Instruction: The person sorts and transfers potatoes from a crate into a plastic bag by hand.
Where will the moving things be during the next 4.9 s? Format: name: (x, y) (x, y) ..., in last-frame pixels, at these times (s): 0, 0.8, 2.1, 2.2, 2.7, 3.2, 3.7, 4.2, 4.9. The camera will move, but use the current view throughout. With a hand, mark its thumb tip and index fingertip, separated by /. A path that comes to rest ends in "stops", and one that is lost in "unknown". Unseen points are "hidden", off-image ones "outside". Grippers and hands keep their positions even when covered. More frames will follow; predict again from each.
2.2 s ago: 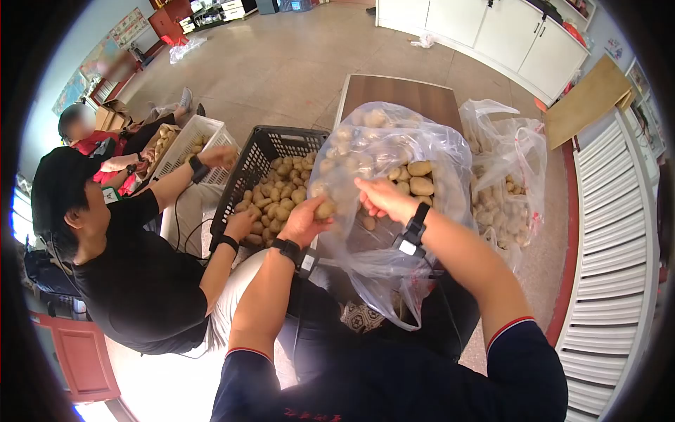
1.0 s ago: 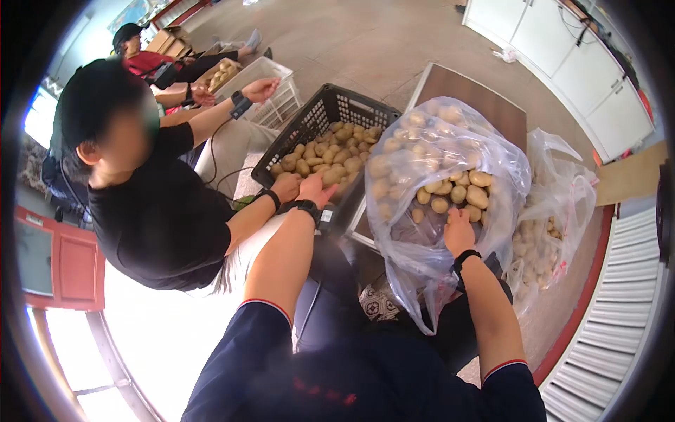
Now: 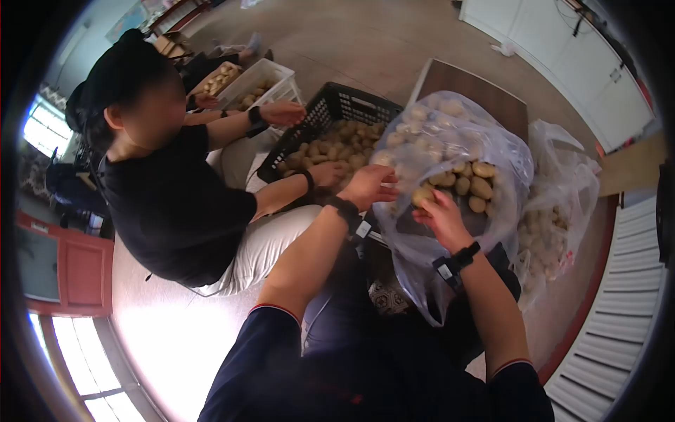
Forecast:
oval yellow potato: (423, 196) (388, 180) (334, 182) (334, 181) hidden hidden hidden hidden hidden
rounded yellow potato: hidden hidden hidden hidden (464, 219) (415, 188) (398, 192) (353, 176) hidden
left hand: (390, 168)/(394, 173) (387, 169)/(393, 173) (333, 182)/(338, 176) (334, 187)/(334, 184) (348, 164)/(348, 163) (400, 174)/(404, 183) (399, 177)/(405, 183) (350, 165)/(353, 167) (337, 190)/(330, 184)
right hand: (426, 200)/(423, 190) (451, 192)/(458, 183) (465, 229)/(481, 209) (464, 230)/(479, 214) (468, 210)/(464, 212) (418, 190)/(413, 185) (419, 193)/(422, 197) (467, 217)/(474, 196) (465, 223)/(470, 207)

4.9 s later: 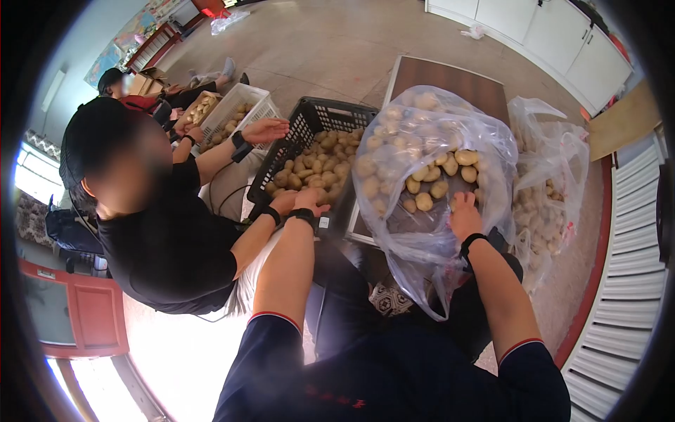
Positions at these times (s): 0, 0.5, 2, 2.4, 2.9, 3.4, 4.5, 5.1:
long yellow potato: hidden (455, 210) (352, 183) (338, 186) (326, 192) hidden hidden hidden
oblong yellow potato: hidden hidden hidden hidden hidden (430, 230) (366, 191) (327, 185)
left hand: (325, 201)/(318, 196) (338, 174)/(338, 177) (346, 173)/(350, 175) (331, 176)/(336, 177) (318, 182)/(320, 183) (329, 179)/(328, 173) (367, 178)/(373, 183) (320, 176)/(324, 179)
right hand: (455, 214)/(457, 197) (451, 221)/(458, 202) (463, 219)/(464, 218) (462, 244)/(464, 233) (453, 233)/(457, 221) (428, 232)/(429, 223) (419, 194)/(415, 201) (471, 196)/(484, 187)

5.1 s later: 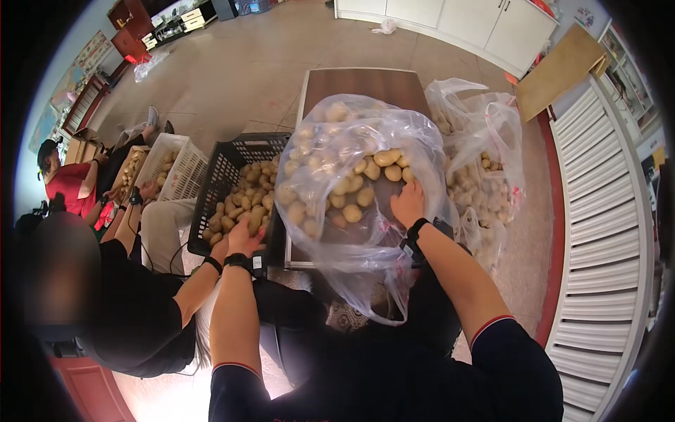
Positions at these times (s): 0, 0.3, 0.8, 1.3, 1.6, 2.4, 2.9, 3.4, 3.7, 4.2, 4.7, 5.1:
left hand: (245, 215)/(250, 216) (243, 219)/(247, 220) (243, 223)/(246, 222) (255, 235)/(248, 237) (259, 234)/(252, 237) (259, 225)/(255, 215) (261, 230)/(258, 216) (261, 229)/(254, 221) (260, 226)/(257, 217) (271, 215)/(266, 214) (266, 205)/(268, 204) (270, 205)/(272, 204)
right hand: (397, 195)/(409, 183) (405, 185)/(416, 173) (407, 171)/(421, 162) (400, 173)/(402, 160) (404, 173)/(412, 157) (397, 187)/(409, 170) (393, 193)/(411, 179) (400, 200)/(416, 191) (396, 204)/(411, 196) (386, 222)/(391, 209) (384, 230)/(386, 210) (387, 231)/(387, 213)

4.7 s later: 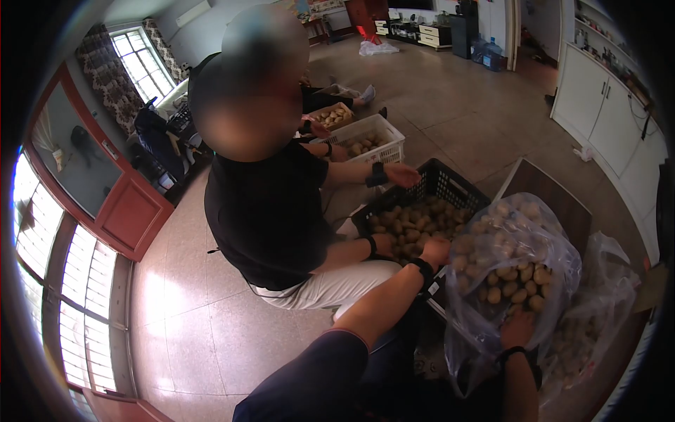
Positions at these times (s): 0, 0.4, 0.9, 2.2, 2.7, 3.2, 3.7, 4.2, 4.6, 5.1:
yellow potato: hidden hidden (507, 319) (427, 242) hidden hidden hidden hidden hidden hidden
rounded yellow potato: hidden hidden hidden hidden hidden (500, 311) (486, 287) (458, 260) (432, 241) hidden
left hand: (452, 242)/(452, 242) (455, 244)/(455, 244) (450, 246)/(451, 248) (432, 253)/(425, 244) (425, 238)/(420, 239) (446, 241)/(445, 242) (479, 262)/(476, 269) (463, 251)/(463, 254) (438, 251)/(441, 244) (425, 250)/(427, 254)
right hand: (507, 323)/(519, 311) (505, 326)/(515, 313) (506, 316)/(509, 311) (512, 305)/(522, 289) (507, 308)/(509, 303) (498, 320)/(503, 305) (483, 291)/(489, 278) (493, 298)/(503, 284) (491, 302)/(501, 288) (493, 311)/(501, 298)

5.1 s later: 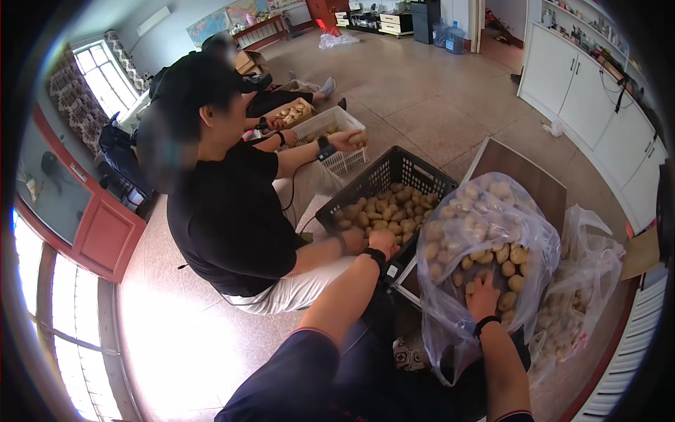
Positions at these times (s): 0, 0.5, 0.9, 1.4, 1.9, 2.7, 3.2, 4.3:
small yellow potato: (471, 287) (478, 284) (450, 264) (424, 239) hidden hidden hidden hidden
yellow potato: hidden hidden hidden hidden hidden (554, 251) (469, 267) (395, 240)
left hand: (392, 242)/(395, 245) (427, 232)/(428, 233) (455, 250)/(457, 262) (421, 229)/(425, 230) (409, 249)/(402, 239) (392, 244)/(379, 240) (443, 240)/(446, 249) (394, 231)/(398, 230)
right hand: (471, 297)/(478, 282) (473, 286)/(479, 285) (452, 264)/(453, 260) (486, 296)/(499, 287) (483, 304)/(491, 293) (552, 249)/(553, 245) (472, 266)/(463, 271) (499, 302)/(517, 296)

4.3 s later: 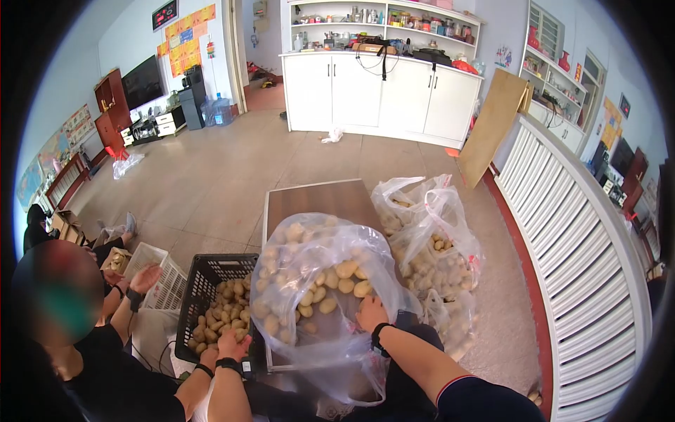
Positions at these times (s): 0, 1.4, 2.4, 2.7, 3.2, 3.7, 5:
oval yellow potato: hidden (307, 323) (252, 327) (242, 326) (233, 335) hidden hidden
oblong yellow potato: hidden hidden hidden hidden (352, 317) (339, 321) (259, 322)
left hand: (233, 329)/(236, 326) (252, 319)/(256, 319) (247, 320)/(255, 320) (246, 333)/(240, 327) (240, 339)/(237, 337) (231, 326)/(233, 327) (252, 316)/(260, 317)
right hand: (358, 314)/(368, 298) (312, 313)/(306, 322) (352, 319)/(356, 306) (356, 324)/(360, 309) (349, 325)/(353, 309) (338, 319)/(335, 316) (323, 315)/(318, 303)

